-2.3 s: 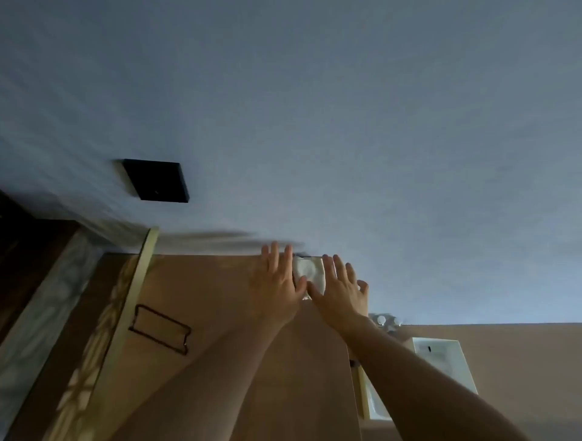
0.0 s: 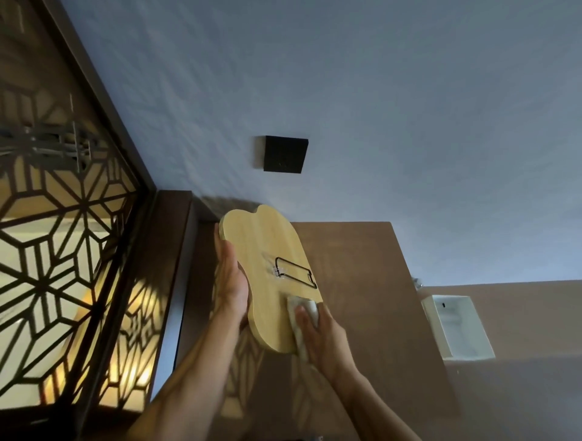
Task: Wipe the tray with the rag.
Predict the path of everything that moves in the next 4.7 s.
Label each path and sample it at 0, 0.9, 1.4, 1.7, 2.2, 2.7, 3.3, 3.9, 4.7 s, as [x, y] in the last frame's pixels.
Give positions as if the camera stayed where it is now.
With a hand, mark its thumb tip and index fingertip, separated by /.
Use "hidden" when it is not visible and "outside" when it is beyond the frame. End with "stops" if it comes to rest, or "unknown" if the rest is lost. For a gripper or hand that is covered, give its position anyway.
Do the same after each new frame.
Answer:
white folded rag: [302, 320] [332, 327] [275, 303] [332, 307] [288, 305] [301, 297] [340, 284] [224, 246] [230, 263]
cloud-shaped wooden tray with wire stand: [270, 277] [272, 286] [275, 277] [278, 286] [271, 287] [271, 288] [277, 288] [275, 296] [273, 293]
left hand: [224, 240]/[219, 230] [221, 244]/[212, 231] [224, 241]/[217, 225] [220, 243]/[215, 232] [216, 246]/[213, 238] [216, 248]/[207, 233] [215, 246]/[209, 239] [222, 251]/[216, 240] [223, 258]/[221, 242]
right hand: [299, 307]/[304, 316] [331, 315]/[339, 325] [275, 287]/[282, 295] [330, 295]/[341, 303] [288, 289]/[296, 297] [300, 282]/[312, 293] [337, 277]/[349, 280] [249, 254]/[230, 239] [254, 273]/[236, 262]

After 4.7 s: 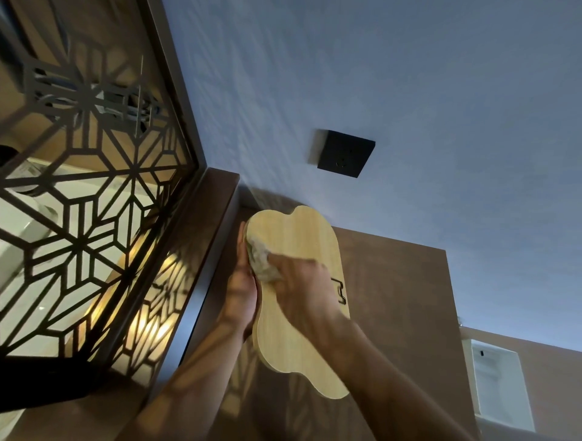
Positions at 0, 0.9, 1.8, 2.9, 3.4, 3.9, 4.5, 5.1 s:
white folded rag: [261, 260] [268, 327] [276, 323] [284, 238] [334, 237] [345, 256] [320, 237] [296, 224]
left hand: [255, 253]/[256, 235] [246, 238]/[256, 226] [246, 243]/[249, 224] [245, 250]/[258, 228] [243, 243]/[253, 227] [243, 241]/[240, 225] [241, 267]/[234, 242] [242, 267]/[235, 242]
right hand: [283, 277]/[267, 261] [289, 348]/[268, 327] [304, 335]/[277, 311] [291, 237]/[301, 222] [336, 224]/[347, 235] [349, 246]/[360, 255] [325, 223]/[332, 239] [302, 209]/[310, 225]

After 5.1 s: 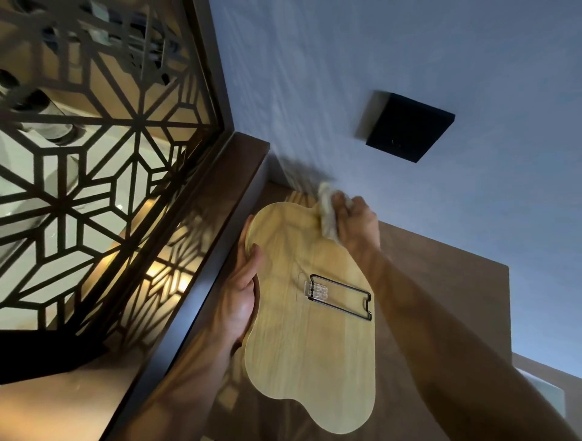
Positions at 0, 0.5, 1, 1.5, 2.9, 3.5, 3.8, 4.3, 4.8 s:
white folded rag: [328, 211] [348, 224] [374, 246] [332, 291] [346, 289] [336, 282] [367, 299] [327, 285] [403, 297]
left hand: [258, 254]/[254, 224] [259, 252]/[251, 223] [258, 253]/[257, 224] [269, 244]/[271, 217] [272, 239]/[275, 225] [263, 246]/[265, 219] [259, 249]/[270, 230] [266, 242]/[269, 230] [270, 237]/[272, 226]
right hand: [339, 193]/[345, 213] [353, 206]/[367, 216] [385, 227]/[394, 243] [347, 271]/[348, 286] [358, 270]/[361, 289] [348, 261]/[358, 283] [377, 283]/[382, 299] [339, 266]/[344, 279] [424, 295]/[420, 297]

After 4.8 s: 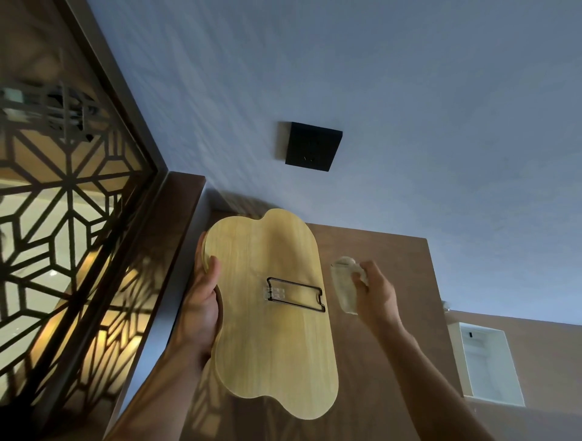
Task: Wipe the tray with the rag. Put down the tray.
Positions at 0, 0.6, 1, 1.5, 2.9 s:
white folded rag: [346, 284] [312, 328] [308, 318] [302, 320] [449, 256]
cloud-shaped wooden tray with wire stand: [272, 310] [274, 311] [262, 295] [261, 305] [287, 278]
left hand: [216, 258]/[219, 250] [237, 256]/[217, 226] [254, 235]/[235, 179] [283, 233]/[281, 170] [435, 252]/[438, 252]
right hand: [362, 277]/[359, 280] [287, 299]/[287, 273] [285, 285]/[286, 263] [279, 283]/[281, 268] [464, 238]/[448, 228]

